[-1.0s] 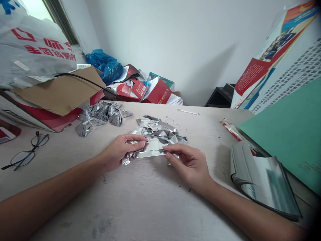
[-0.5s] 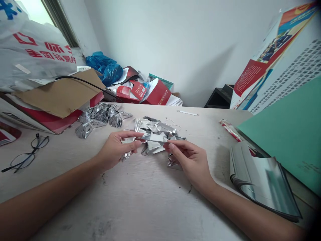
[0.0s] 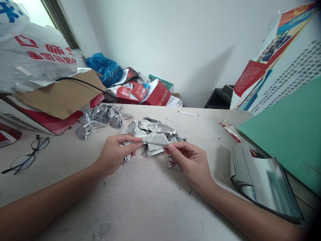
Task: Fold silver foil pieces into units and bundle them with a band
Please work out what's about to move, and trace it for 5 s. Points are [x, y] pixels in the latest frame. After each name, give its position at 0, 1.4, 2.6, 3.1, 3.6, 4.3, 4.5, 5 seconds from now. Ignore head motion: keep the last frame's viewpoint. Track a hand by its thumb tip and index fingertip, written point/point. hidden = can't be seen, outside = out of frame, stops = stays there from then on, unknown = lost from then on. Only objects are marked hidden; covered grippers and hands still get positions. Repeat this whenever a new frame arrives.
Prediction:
stack of folded silver foil units: [129, 144] [140, 162] [144, 176] [142, 183] [134, 158] [136, 145] [135, 146] [119, 134]
silver foil piece: [155, 140] [158, 150] [156, 166] hidden hidden hidden hidden hidden
silver foil piece: [174, 163] [174, 163] [174, 163] [174, 163] [172, 163] [151, 165] [150, 166] [161, 146]
left hand: [143, 143]/[143, 141] [156, 165]/[158, 156] [153, 178]/[160, 187] [146, 193]/[157, 206] [146, 159]/[152, 161] [146, 157]/[151, 153] [148, 157]/[152, 156] [137, 142]/[137, 137]
right hand: [170, 146]/[167, 147] [166, 151]/[167, 145] [160, 168]/[160, 142] [157, 186]/[151, 169] [180, 153]/[172, 150] [163, 161]/[158, 155] [160, 164]/[157, 159] [163, 155]/[165, 157]

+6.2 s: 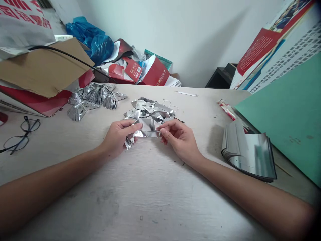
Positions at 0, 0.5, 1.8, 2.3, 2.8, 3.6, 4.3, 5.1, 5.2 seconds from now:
stack of folded silver foil units: [130, 136] [128, 134] [130, 129] [129, 130] [132, 134] [141, 141] [137, 146] [138, 149] [138, 144]
silver foil piece: [147, 129] [149, 125] [152, 122] [152, 122] [154, 125] [154, 131] [149, 136] hidden hidden
left hand: [144, 125]/[142, 129] [138, 123]/[142, 118] [142, 126]/[142, 121] [140, 123]/[139, 118] [146, 131]/[144, 120] [150, 147]/[157, 145] [141, 153]/[149, 155] [140, 157]/[152, 164] [141, 152]/[151, 156]
right hand: [161, 130]/[160, 129] [162, 125]/[162, 127] [165, 124]/[164, 122] [165, 125]/[164, 119] [165, 125]/[165, 117] [161, 132]/[159, 123] [156, 151]/[152, 125] [152, 152]/[146, 136] [158, 142]/[153, 127]

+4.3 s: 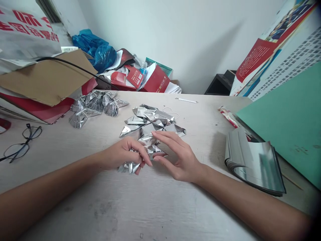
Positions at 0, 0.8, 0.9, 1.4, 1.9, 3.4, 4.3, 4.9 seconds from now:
stack of folded silver foil units: [138, 155] [139, 159] [139, 153] [132, 141] [131, 148] [126, 135] [129, 140] [135, 147]
silver foil piece: [175, 131] [175, 131] [175, 131] [162, 139] [161, 142] [153, 127] [155, 131] [156, 139]
left hand: [142, 163]/[150, 166] [141, 167]/[153, 175] [141, 161]/[152, 166] [147, 146]/[150, 140] [150, 141]/[152, 138] [142, 132]/[142, 127] [146, 139]/[145, 129] [152, 148]/[153, 134]
right hand: [157, 160]/[153, 135] [153, 162]/[147, 146] [159, 151]/[154, 136] [172, 134]/[168, 128] [169, 133]/[164, 132] [166, 131]/[163, 132] [164, 133]/[163, 129] [159, 141]/[159, 130]

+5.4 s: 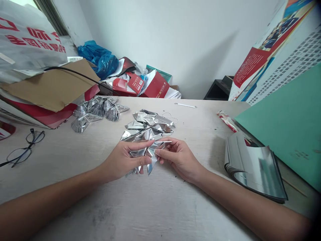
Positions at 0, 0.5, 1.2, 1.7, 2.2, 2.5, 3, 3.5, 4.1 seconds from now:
stack of folded silver foil units: [136, 155] [140, 160] [142, 168] [145, 168] [138, 172] [141, 167] [130, 132] [132, 131] [136, 132]
silver foil piece: [155, 153] [153, 161] [150, 167] [144, 181] hidden hidden hidden hidden hidden
left hand: [154, 160]/[156, 141] [154, 163]/[158, 144] [152, 163]/[161, 165] [148, 174]/[156, 187] [150, 179]/[157, 186] [152, 169]/[161, 177] [137, 144]/[139, 139] [139, 144]/[139, 146] [140, 146]/[137, 148]
right hand: [155, 152]/[153, 146] [152, 157]/[157, 141] [155, 152]/[161, 145] [152, 167]/[153, 150] [155, 169]/[146, 157] [159, 158]/[151, 145] [159, 149]/[154, 138] [162, 146]/[154, 137] [163, 148]/[153, 141]

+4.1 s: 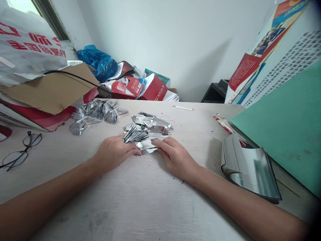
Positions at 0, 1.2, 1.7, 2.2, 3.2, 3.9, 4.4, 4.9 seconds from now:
stack of folded silver foil units: [134, 135] hidden [135, 138] [134, 137] [134, 134] [132, 141] [135, 157] [138, 156]
silver foil piece: [147, 146] [146, 144] [147, 146] [149, 146] [149, 145] [149, 143] [153, 152] [153, 153]
right hand: [161, 150]/[151, 144] [160, 153]/[150, 149] [161, 149]/[153, 149] [162, 151]/[156, 152] [161, 147]/[157, 146] [157, 146]/[157, 144] [155, 147]/[155, 144] [155, 147]/[153, 145]

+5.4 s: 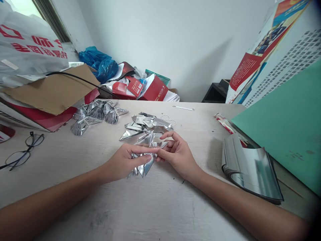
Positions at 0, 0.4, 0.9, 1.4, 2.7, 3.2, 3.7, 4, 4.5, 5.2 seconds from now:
stack of folded silver foil units: [140, 159] [144, 160] [141, 165] [146, 158] [149, 154] [148, 160] [148, 156] stops
left hand: [154, 156]/[160, 149] [154, 167]/[157, 166] [144, 172]/[152, 181] [142, 175]/[152, 184] [149, 162]/[148, 148] [149, 168]/[147, 152] [150, 166]/[146, 154] [150, 164]/[148, 152] [150, 168]/[148, 147] [147, 166]/[147, 149]
right hand: [154, 149]/[160, 141] [152, 153]/[155, 146] [152, 168]/[149, 146] [151, 169]/[143, 145] [154, 155]/[155, 153] [151, 166]/[152, 156] [154, 165]/[145, 148] [155, 166]/[148, 142] [152, 167]/[152, 140] [149, 168]/[155, 138]

